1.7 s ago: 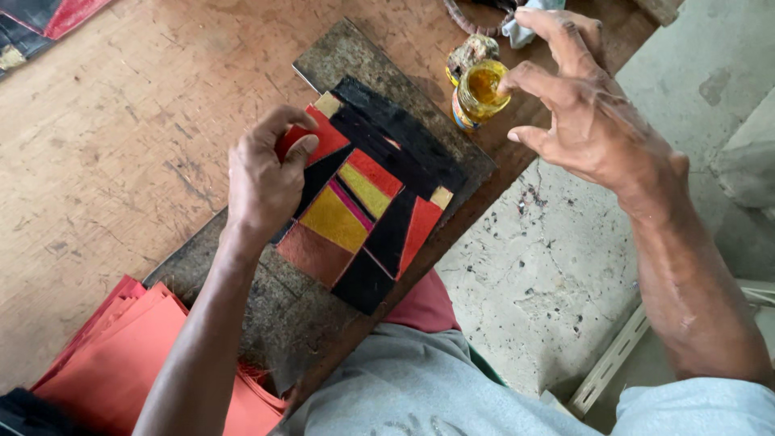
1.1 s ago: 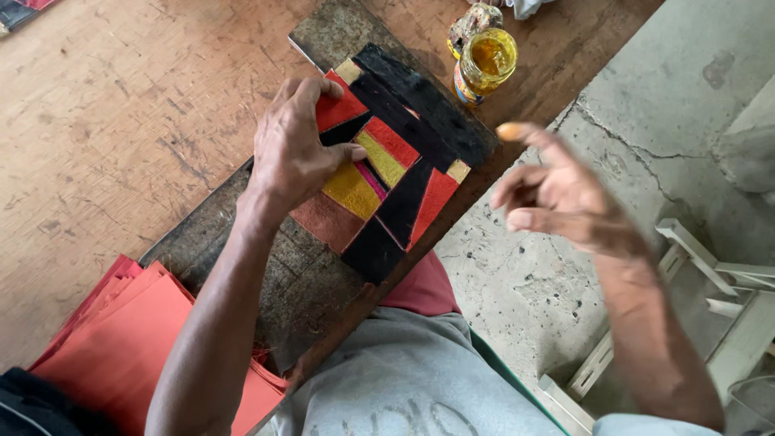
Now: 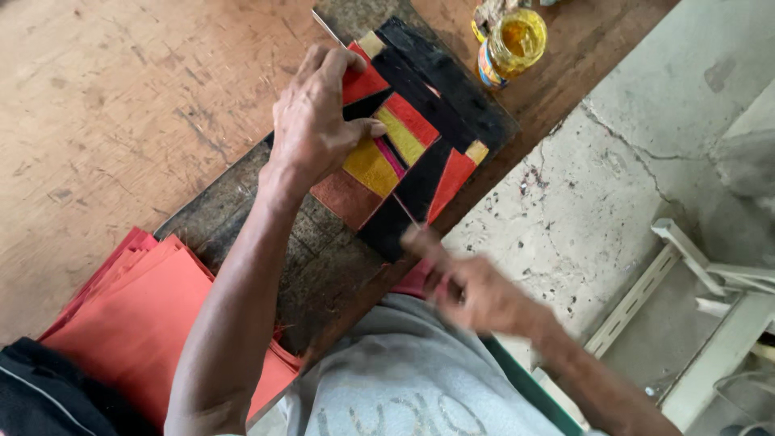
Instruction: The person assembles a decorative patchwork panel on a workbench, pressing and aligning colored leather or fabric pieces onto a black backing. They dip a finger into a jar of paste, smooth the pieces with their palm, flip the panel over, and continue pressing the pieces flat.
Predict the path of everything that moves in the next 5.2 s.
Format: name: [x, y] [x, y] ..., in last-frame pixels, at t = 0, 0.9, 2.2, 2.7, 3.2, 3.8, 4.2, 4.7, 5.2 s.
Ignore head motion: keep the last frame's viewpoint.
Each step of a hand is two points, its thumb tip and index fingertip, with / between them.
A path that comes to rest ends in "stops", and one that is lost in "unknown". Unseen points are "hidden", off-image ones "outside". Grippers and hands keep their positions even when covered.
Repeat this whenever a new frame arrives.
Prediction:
left hand: [380, 129]/[356, 68] [381, 136]/[367, 62] [379, 135]/[366, 61] [379, 134]/[365, 65] [376, 134]/[365, 65] [378, 133]/[365, 64] [383, 146]/[363, 62] stops
right hand: [434, 311]/[406, 250] [488, 219]/[476, 144] [529, 176]/[481, 136] [501, 213]/[489, 171] [522, 106]/[507, 71] [557, 96]/[565, 35] [522, 208]/[509, 104] [443, 278]/[421, 207] [427, 295]/[385, 232]

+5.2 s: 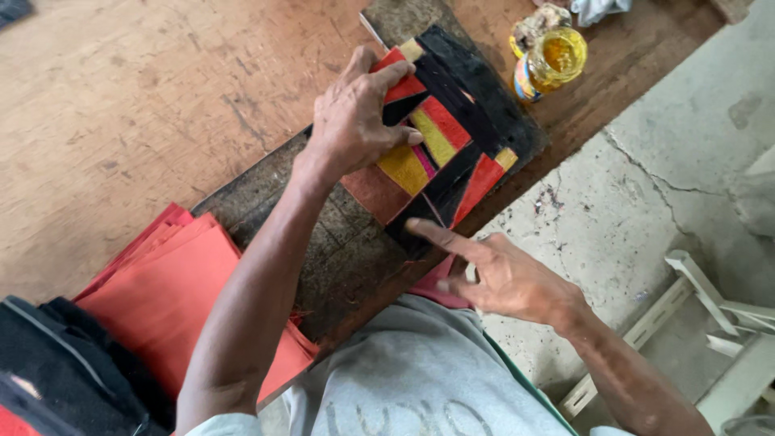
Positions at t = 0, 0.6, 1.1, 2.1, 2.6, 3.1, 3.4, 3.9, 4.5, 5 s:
multicolored patchwork leather panel: [427, 143] [427, 143] [426, 143] [422, 146] [397, 103] [432, 134] [432, 134] [434, 137] [430, 134] [429, 133]
left hand: [415, 143]/[406, 62] [417, 145]/[407, 64] [416, 145]/[407, 62] [410, 144]/[403, 64] [360, 135]/[360, 105] [408, 182]/[397, 138] [410, 189]/[392, 123] [402, 198]/[385, 123] [397, 198]/[379, 124] [397, 196]/[378, 121]
right hand: [447, 297]/[410, 231] [471, 288]/[435, 236] [455, 287]/[412, 230] [485, 257]/[438, 200] [576, 123]/[565, 66] [550, 119]/[539, 89] [566, 103]/[583, 37] [672, 221]/[746, 109] [532, 228]/[524, 178] [484, 268]/[477, 227]

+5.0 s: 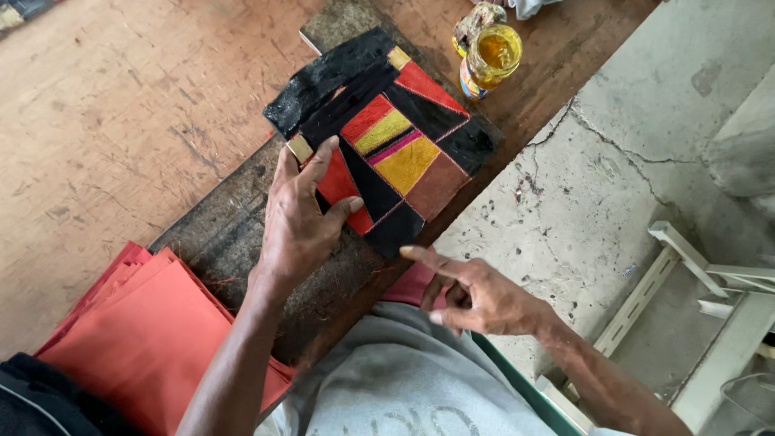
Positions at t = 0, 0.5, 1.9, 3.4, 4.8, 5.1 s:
left hand: [360, 206]/[330, 135] [360, 206]/[330, 135] [393, 189]/[393, 148] [387, 191]/[393, 157] [364, 138]/[321, 45] [366, 144]/[319, 51]
right hand: [457, 265]/[447, 226] [429, 296]/[400, 249] [475, 269]/[455, 218] [485, 225]/[453, 181] [517, 94]/[515, 57] [627, 187]/[664, 55]

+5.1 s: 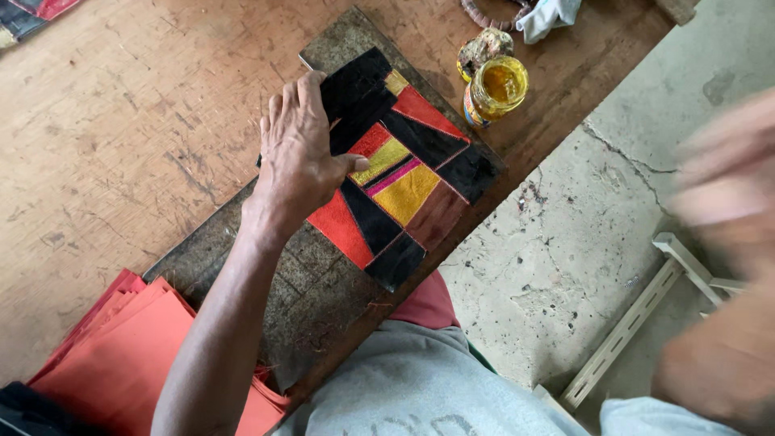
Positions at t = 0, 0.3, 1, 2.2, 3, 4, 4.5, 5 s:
multicolored patchwork leather panel: [380, 167] [380, 166] [382, 163] [377, 169] [357, 179] [373, 170] stops
left hand: [366, 167]/[318, 75] [368, 165]/[318, 73] [365, 158]/[321, 67] [364, 166]/[326, 71] [272, 172]/[255, 126] [354, 247]/[327, 186] stops
right hand: [631, 247]/[674, 120] [460, 276]/[442, 196] [433, 306]/[384, 248] [507, 227]/[497, 161] [520, 143]/[501, 89] [565, 126]/[574, 74] [497, 262]/[490, 171] [453, 311]/[447, 301]

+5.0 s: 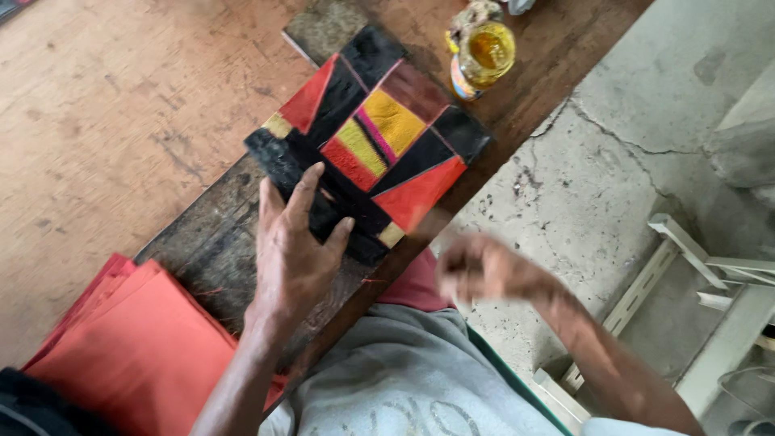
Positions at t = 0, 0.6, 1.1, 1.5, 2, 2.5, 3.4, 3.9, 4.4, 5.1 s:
left hand: [349, 225]/[317, 163] [351, 229]/[320, 168] [341, 223]/[317, 164] [371, 158]/[369, 112] [380, 175]/[377, 130] [364, 159]/[373, 127] [362, 159]/[317, 64] [362, 157]/[314, 62] stops
right hand: [451, 289]/[444, 279] [401, 321]/[371, 256] [410, 306]/[375, 260] [460, 234]/[475, 155] [446, 262]/[447, 208] [460, 244]/[454, 241] [506, 115]/[482, 77] [526, 94]/[522, 40] [479, 211]/[468, 128] [432, 281]/[397, 213]

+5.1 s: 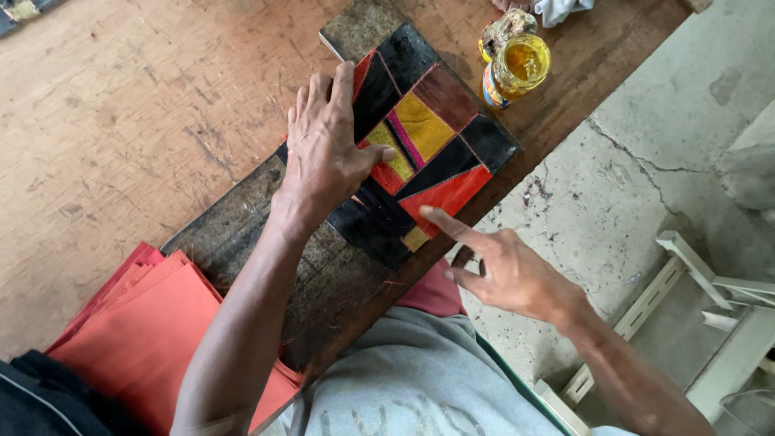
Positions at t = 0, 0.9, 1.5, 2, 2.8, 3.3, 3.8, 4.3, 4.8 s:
multicolored patchwork leather panel: [397, 145] [397, 144] [395, 150] [336, 129] outside outside outside hidden hidden
left hand: [389, 157]/[346, 61] [386, 160]/[343, 62] [327, 163]/[293, 101] [266, 179]/[248, 131] [32, 237]/[2, 183] outside outside outside outside
right hand: [450, 286]/[419, 216] [450, 292]/[414, 238] [502, 203]/[509, 134] [440, 233]/[449, 147] [94, 215]/outside [8, 238]/outside outside [0, 284]/outside [28, 371]/outside

